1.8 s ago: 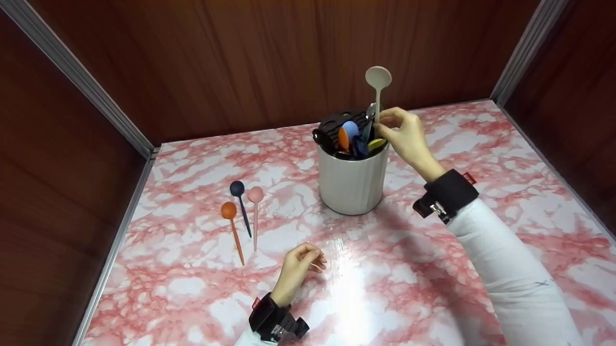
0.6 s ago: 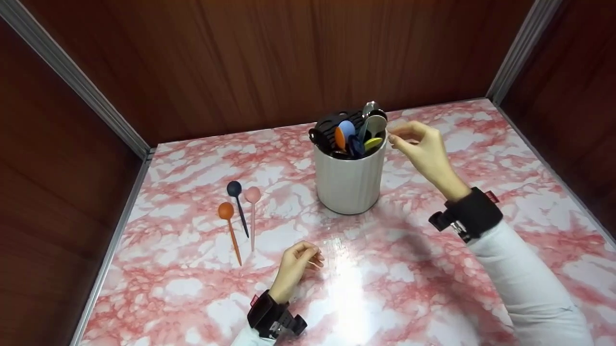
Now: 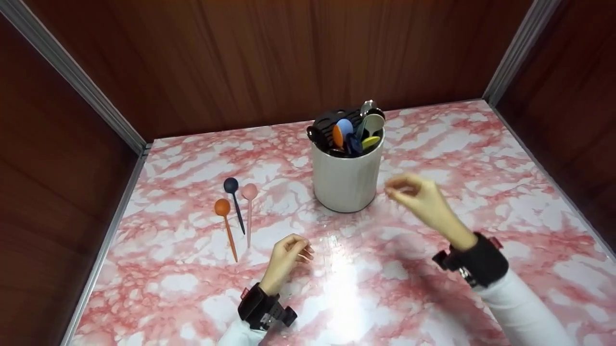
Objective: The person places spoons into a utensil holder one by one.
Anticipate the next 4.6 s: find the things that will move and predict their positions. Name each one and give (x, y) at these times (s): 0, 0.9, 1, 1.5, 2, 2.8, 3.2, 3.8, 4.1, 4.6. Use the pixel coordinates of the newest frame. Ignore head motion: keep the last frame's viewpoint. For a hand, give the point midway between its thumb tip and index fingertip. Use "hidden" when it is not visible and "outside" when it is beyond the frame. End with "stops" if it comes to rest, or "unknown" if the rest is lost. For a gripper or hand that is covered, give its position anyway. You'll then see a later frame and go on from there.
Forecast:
pink plastic spoon: (249, 207) (249, 207) (249, 207) (249, 207) (239, 195) (240, 194) (244, 204) (247, 202) (250, 199) (259, 200)
left hand: (314, 239) (277, 207) (273, 202) (260, 194) (252, 201) (250, 203) (257, 197) (263, 193) (267, 191) (276, 193)
right hand: (391, 185) (389, 231) (389, 233) (392, 240) (394, 244) stops

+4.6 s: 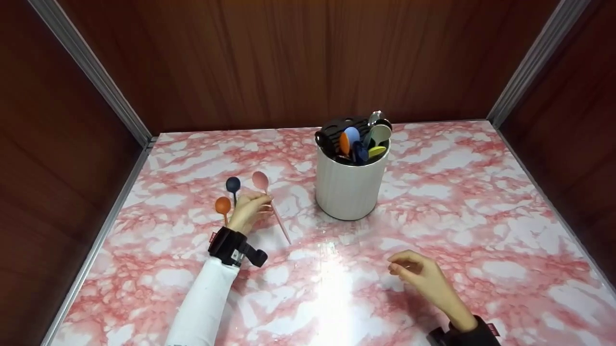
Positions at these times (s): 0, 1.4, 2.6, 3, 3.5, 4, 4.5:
pink plastic spoon: (269, 197) (304, 214) (334, 230) (337, 233) (343, 235) (352, 228) (367, 214)
left hand: (278, 195) (311, 212) (344, 230) (348, 232) (353, 232) (339, 234) (329, 234)
right hand: (395, 259) (385, 253) (360, 249) (359, 251) (358, 250) (365, 245) (376, 233)

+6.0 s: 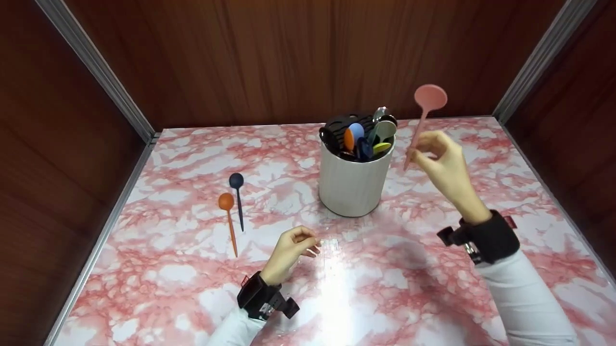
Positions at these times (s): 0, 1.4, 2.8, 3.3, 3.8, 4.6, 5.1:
pink plastic spoon: (424, 113) (399, 90) (384, 132) stops
left hand: (323, 236) (318, 238) (315, 237) (313, 234) (311, 233) (310, 232) (306, 230)
right hand: (416, 145) (394, 118) (395, 131) (405, 140) (408, 158) (405, 191) (407, 206)

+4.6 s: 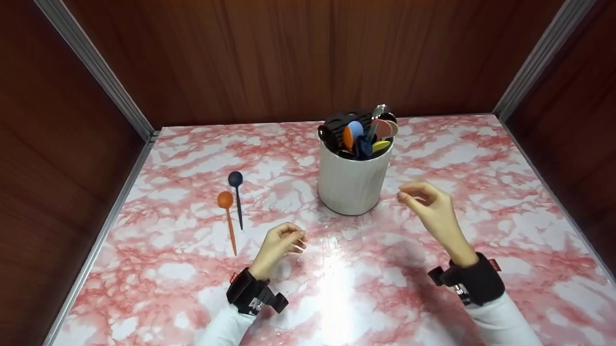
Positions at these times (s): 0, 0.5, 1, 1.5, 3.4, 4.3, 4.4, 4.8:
left hand: (309, 230) (305, 228) (287, 219) (261, 206) (232, 207) unknown
right hand: (405, 189) (406, 204) (406, 211) (409, 216) (413, 228) stops

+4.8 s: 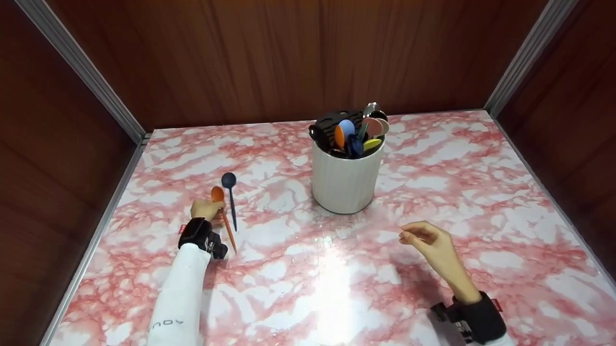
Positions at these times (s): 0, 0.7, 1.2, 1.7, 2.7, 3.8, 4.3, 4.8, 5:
orange plastic spoon: (222, 210) (235, 202) (253, 203) (277, 205) (302, 208) (325, 214) (331, 216) (334, 216) (336, 212)
left hand: (228, 203) (242, 193) (258, 192) (282, 194) (308, 197) (333, 204) (340, 206) (341, 208) (335, 207)
right hand: (407, 228) (406, 229) (401, 229) (390, 228) (368, 226) (343, 232) stops

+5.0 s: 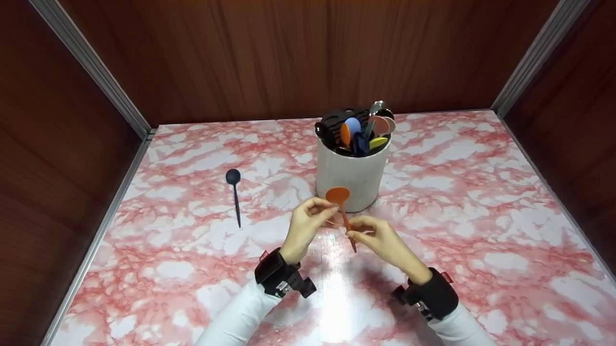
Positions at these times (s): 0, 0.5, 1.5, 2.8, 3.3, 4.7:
orange plastic spoon: (343, 210) (365, 191) (414, 113) (406, 85) (395, 99) (385, 119)
left hand: (340, 205) (323, 207) (299, 218) (293, 219) stops
right hand: (351, 227) (369, 209) (408, 140) (397, 108) (391, 118) (397, 138)

